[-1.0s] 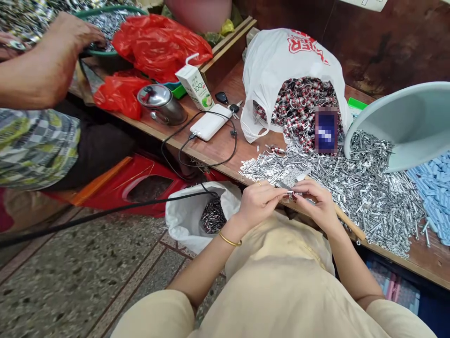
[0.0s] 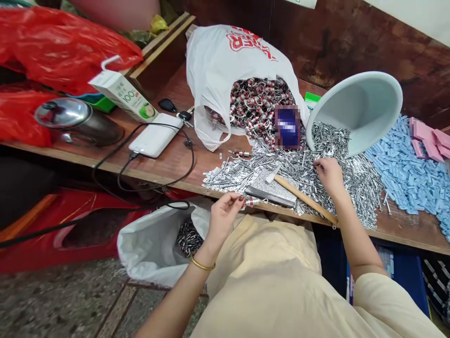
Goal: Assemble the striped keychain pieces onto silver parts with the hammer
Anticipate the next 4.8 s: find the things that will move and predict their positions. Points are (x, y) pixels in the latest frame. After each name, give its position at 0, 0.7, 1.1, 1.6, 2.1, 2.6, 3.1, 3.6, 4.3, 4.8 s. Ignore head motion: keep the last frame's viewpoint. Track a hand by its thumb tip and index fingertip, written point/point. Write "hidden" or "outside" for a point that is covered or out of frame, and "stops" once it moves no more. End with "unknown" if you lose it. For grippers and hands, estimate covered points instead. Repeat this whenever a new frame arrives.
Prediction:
small wooden-handled hammer: (302, 197) (302, 197) (302, 197) (302, 197) (302, 197) (294, 196) (287, 205) (293, 204) (297, 199) (304, 199)
left hand: (245, 198)/(242, 200) (241, 193)/(237, 194) (243, 194)/(242, 194) (243, 194)/(242, 194) (242, 194)/(241, 195) (245, 193)/(242, 195) (244, 193)/(242, 195) (241, 194)/(243, 197) (240, 192)/(246, 185) (246, 195)/(250, 189)
right hand: (317, 167)/(312, 167) (287, 180)/(283, 180) (247, 189)/(244, 193) (247, 189)/(243, 194) (246, 188)/(247, 193) (299, 196)/(301, 193) (289, 199)/(271, 189) (290, 200)/(271, 192) (289, 198)/(279, 190) (317, 173)/(315, 175)

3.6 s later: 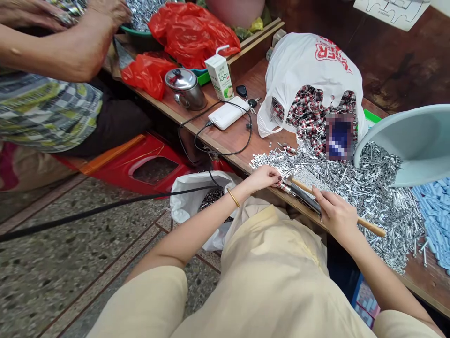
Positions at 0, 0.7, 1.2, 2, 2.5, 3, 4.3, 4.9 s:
red-and-silver striped keychain piece: (285, 187) (286, 186) (290, 183) (296, 187) (291, 189) (293, 191) (303, 198) (302, 203)
left hand: (278, 181)/(279, 184) (280, 179)/(286, 174) (286, 183)/(289, 179) (291, 188)/(298, 184) (291, 186)/(293, 186) (288, 187)/(293, 187) (293, 197)/(304, 199) (302, 200)/(304, 202)
right hand: (326, 202)/(311, 188) (324, 200)/(316, 189) (353, 188)/(350, 189) (302, 184)/(298, 187) (301, 181)/(295, 184) (300, 189)/(296, 192) (309, 204)/(303, 194) (306, 203)/(302, 203)

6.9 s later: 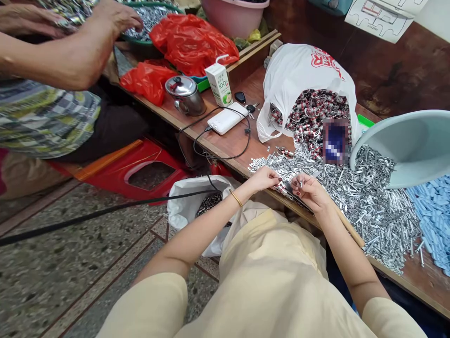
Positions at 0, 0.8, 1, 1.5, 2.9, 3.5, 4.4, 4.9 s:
small wooden-handled hammer: (339, 214) hidden hidden hidden (331, 208) (334, 209) (331, 209) (324, 202)
small silver pin: (299, 183) (281, 178) hidden hidden hidden hidden hidden hidden
right hand: (296, 184)/(297, 185) (294, 182)/(278, 181) (293, 181)/(280, 178) (291, 177)/(279, 173) (324, 207)/(312, 190) (327, 211)/(312, 190) (324, 208)/(311, 191) (324, 206)/(317, 193)

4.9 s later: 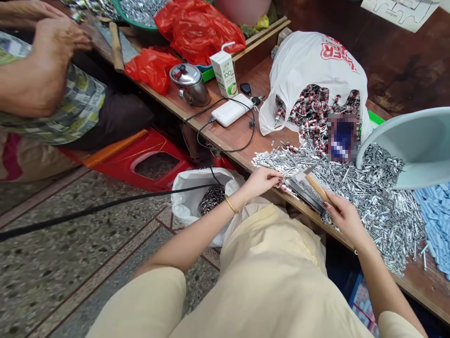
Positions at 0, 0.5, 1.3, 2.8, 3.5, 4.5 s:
small wooden-handled hammer: (328, 200) (339, 203) (349, 210) stops
red-and-silver striped keychain piece: (285, 185) (293, 185) (276, 182) (296, 178) (298, 186) (303, 186)
left hand: (281, 179)/(285, 181) (288, 181)/(289, 181) (284, 193)/(286, 181) (291, 176)/(292, 178) (292, 182)/(294, 185) (299, 184)/(306, 181)
right hand: (326, 204)/(320, 190) (324, 203)/(325, 189) (363, 200)/(362, 203) (334, 177)/(327, 177) (304, 181)/(297, 185) (305, 188)/(302, 184)

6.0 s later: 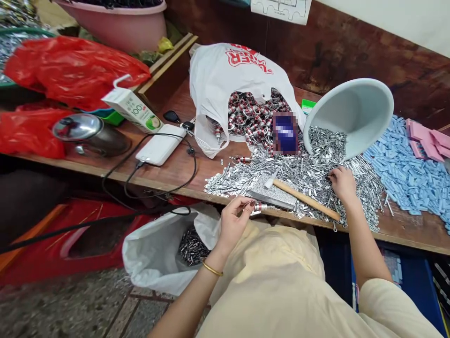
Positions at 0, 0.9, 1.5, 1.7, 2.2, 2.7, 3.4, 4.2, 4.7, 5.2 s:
small wooden-handled hammer: (304, 198) (304, 198) (304, 198) (304, 198) (304, 198) (304, 198) (304, 198) hidden hidden (292, 198)
red-and-silver striped keychain piece: (258, 207) (244, 200) (248, 200) stops
small silver pin: hidden (271, 184) (260, 194) (251, 191) (245, 192) (244, 193) hidden hidden hidden hidden
left hand: (255, 203)/(255, 205) (243, 195)/(239, 197) (245, 196)/(244, 198) stops
right hand: (330, 176)/(327, 177) (272, 186)/(270, 183) (258, 195)/(260, 192) (248, 194)/(250, 192) (249, 191)/(246, 196) (249, 193)/(245, 197) (248, 193)/(245, 196) (250, 192)/(248, 194) (247, 190)/(248, 189) (295, 198)/(297, 196)

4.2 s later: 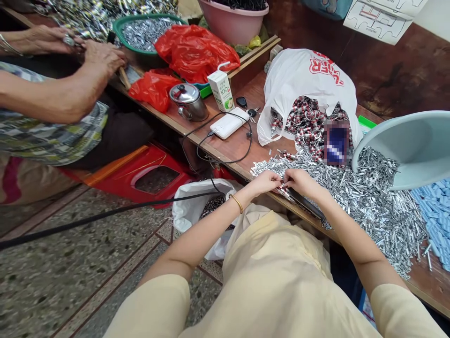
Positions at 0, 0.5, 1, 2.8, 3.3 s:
small wooden-handled hammer: hidden hidden (335, 204) (340, 207) (356, 207)
red-and-silver striped keychain piece: (284, 192) (285, 192) (285, 192) hidden (296, 193)
right hand: (287, 185)/(287, 185) (287, 182)/(289, 181) (329, 205)/(330, 205) (326, 202)/(317, 189) (350, 211)/(349, 203)

